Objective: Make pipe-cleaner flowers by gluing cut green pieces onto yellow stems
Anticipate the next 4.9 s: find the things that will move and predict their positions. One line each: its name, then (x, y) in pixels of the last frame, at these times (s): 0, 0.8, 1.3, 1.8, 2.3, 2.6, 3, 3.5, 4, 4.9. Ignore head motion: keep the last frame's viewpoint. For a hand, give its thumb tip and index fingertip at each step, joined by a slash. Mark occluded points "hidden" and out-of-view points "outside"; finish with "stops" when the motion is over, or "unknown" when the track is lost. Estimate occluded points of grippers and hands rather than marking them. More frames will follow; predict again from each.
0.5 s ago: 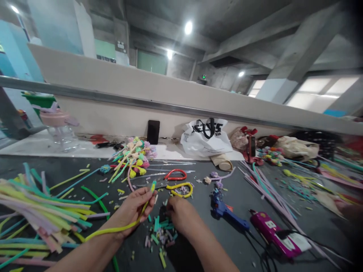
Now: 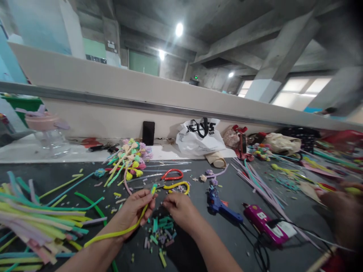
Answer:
blue hot glue gun: (220, 207) (217, 205) (207, 211) (188, 214) (180, 220) (179, 221) (179, 221) (180, 219) (200, 220) (215, 213)
right hand: (167, 206)/(162, 210) (229, 217)/(222, 197) (195, 213)/(191, 210) (172, 219)/(171, 218) (166, 222)/(168, 224) (165, 222)/(167, 224) (165, 222)/(168, 226) (165, 221)/(167, 225) (193, 231)/(197, 223) (156, 220)/(147, 225)

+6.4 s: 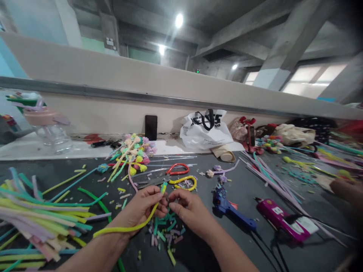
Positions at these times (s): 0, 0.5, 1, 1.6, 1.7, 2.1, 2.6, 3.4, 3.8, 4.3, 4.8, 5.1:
yellow pipe-cleaner stem: (136, 228) (135, 228) (137, 231) (136, 234) (136, 235) (135, 235) (136, 235) (137, 240) stops
left hand: (164, 193)/(164, 198) (165, 194)/(165, 198) (168, 198)/(165, 202) (168, 206)/(168, 213) (168, 207)/(168, 214) (169, 207)/(168, 216) (170, 210)/(169, 216) (171, 208)/(167, 215) (172, 208)/(167, 216) (171, 210)/(168, 217) (174, 208)/(168, 216) (174, 207)/(168, 216)
right hand: (173, 203)/(170, 202) (176, 212)/(171, 215) (177, 203)/(176, 199) (182, 199)/(180, 204) (180, 199)/(180, 205) (177, 200)/(178, 205) (177, 200)/(179, 205) (179, 198)/(177, 197) (178, 202)/(174, 201) (179, 203)/(177, 206) (178, 204)/(176, 206) (178, 208)/(175, 207)

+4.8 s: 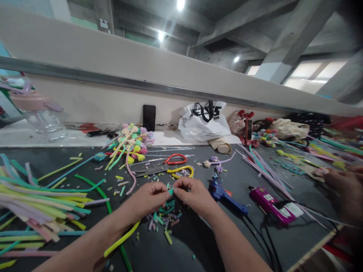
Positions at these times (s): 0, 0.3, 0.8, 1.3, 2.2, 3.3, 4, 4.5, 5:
yellow pipe-cleaner stem: (138, 224) (138, 223) (139, 225) (138, 226) (133, 212) (132, 211) (141, 226) (144, 232) (149, 208)
short green pipe-cleaner piece: (171, 192) (172, 191) (171, 192) (172, 192) (162, 178) (164, 180) (174, 186) (179, 191) (183, 185)
short green pipe-cleaner piece: hidden hidden hidden hidden hidden hidden (182, 195) (188, 201) (188, 189)
left hand: (172, 194)/(166, 202) (173, 193)/(166, 201) (170, 197)/(169, 201) (168, 198)/(167, 202) (161, 182)/(160, 189) (162, 185)/(163, 191) (173, 189)/(171, 199) (179, 193)/(175, 203) (164, 201)/(166, 172)
right hand: (176, 191)/(174, 193) (176, 194)/(173, 193) (176, 195)/(173, 195) (177, 196)/(173, 196) (175, 192)/(171, 194) (176, 190)/(175, 196) (179, 186)/(176, 180) (184, 190)/(179, 186) (187, 180)/(185, 180)

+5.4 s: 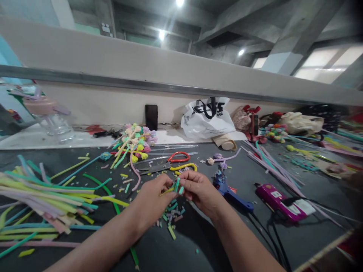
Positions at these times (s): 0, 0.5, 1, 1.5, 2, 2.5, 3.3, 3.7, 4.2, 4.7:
yellow pipe-cleaner stem: (128, 205) (136, 196) (134, 189) (129, 194) (132, 193) (130, 192) (130, 200) (133, 200) (151, 209) (152, 211)
short green pipe-cleaner piece: (177, 184) (174, 186) (170, 189) (169, 188) (169, 187) (166, 189) (165, 190) (168, 185) (172, 184) (172, 181)
short green pipe-cleaner piece: (181, 190) (179, 196) (177, 197) (175, 195) (174, 196) (172, 198) (170, 198) (176, 189) (176, 186) (174, 184)
left hand: (177, 193)/(175, 192) (174, 193)/(169, 198) (171, 186)/(164, 200) (168, 190)/(166, 199) (163, 188)/(166, 191) (164, 187)/(161, 200) (167, 189)/(162, 200) (168, 186)/(164, 194) (172, 186)/(168, 195) (171, 183)/(169, 192)
right hand: (180, 181)/(180, 181) (177, 185)/(174, 181) (175, 187)/(174, 186) (173, 184)/(172, 184) (173, 185)/(174, 185) (170, 187)/(172, 187) (169, 189)/(170, 189) (177, 180)/(176, 179) (179, 178)/(178, 177) (178, 177)/(178, 176)

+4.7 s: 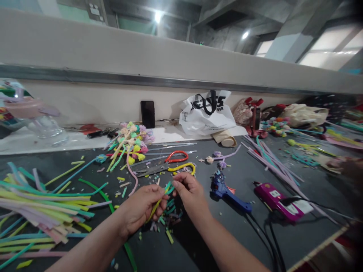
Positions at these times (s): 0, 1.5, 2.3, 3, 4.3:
yellow pipe-cleaner stem: (147, 220) (145, 212) (140, 204) (140, 197) (137, 210)
blue hot glue gun: (226, 193) (226, 193) (187, 194) (179, 203) (222, 189)
short green pipe-cleaner piece: (168, 187) (160, 179) (156, 172) (156, 168) (155, 177)
short green pipe-cleaner piece: (171, 190) (162, 180) (157, 173) (157, 169) (157, 177)
left hand: (167, 189)/(166, 198) (161, 185)/(158, 191) (156, 176)/(153, 183) (155, 171)/(152, 182) (154, 181)/(154, 188)
right hand: (174, 182)/(175, 181) (223, 184)/(215, 180) (190, 203)/(186, 191) (181, 210)/(175, 201) (230, 198)/(224, 186)

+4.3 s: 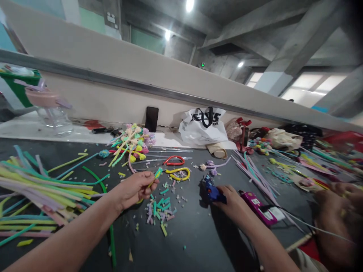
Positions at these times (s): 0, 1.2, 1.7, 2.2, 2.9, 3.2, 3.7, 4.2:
yellow pipe-cleaner stem: (140, 200) (141, 195) (143, 197) (147, 199) (144, 204) (142, 204) (135, 198) (135, 197)
short green pipe-cleaner piece: (158, 173) (161, 175) (163, 178) (162, 172) (166, 179) (166, 183) stops
short green pipe-cleaner piece: (159, 174) (162, 176) (164, 179) (163, 172) (167, 180) (167, 184) stops
left hand: (157, 176)/(156, 183) (159, 177)/(157, 185) (162, 179)/(159, 188) (162, 176)/(161, 181) (166, 180)/(163, 192) (167, 182)/(163, 193) stops
right hand: (218, 200)/(214, 190) (172, 184)/(170, 182) (170, 185)/(170, 186) (167, 185)/(167, 189) (171, 181)/(171, 185) (171, 181)/(171, 186) (170, 183)/(171, 187) (171, 181)/(167, 178)

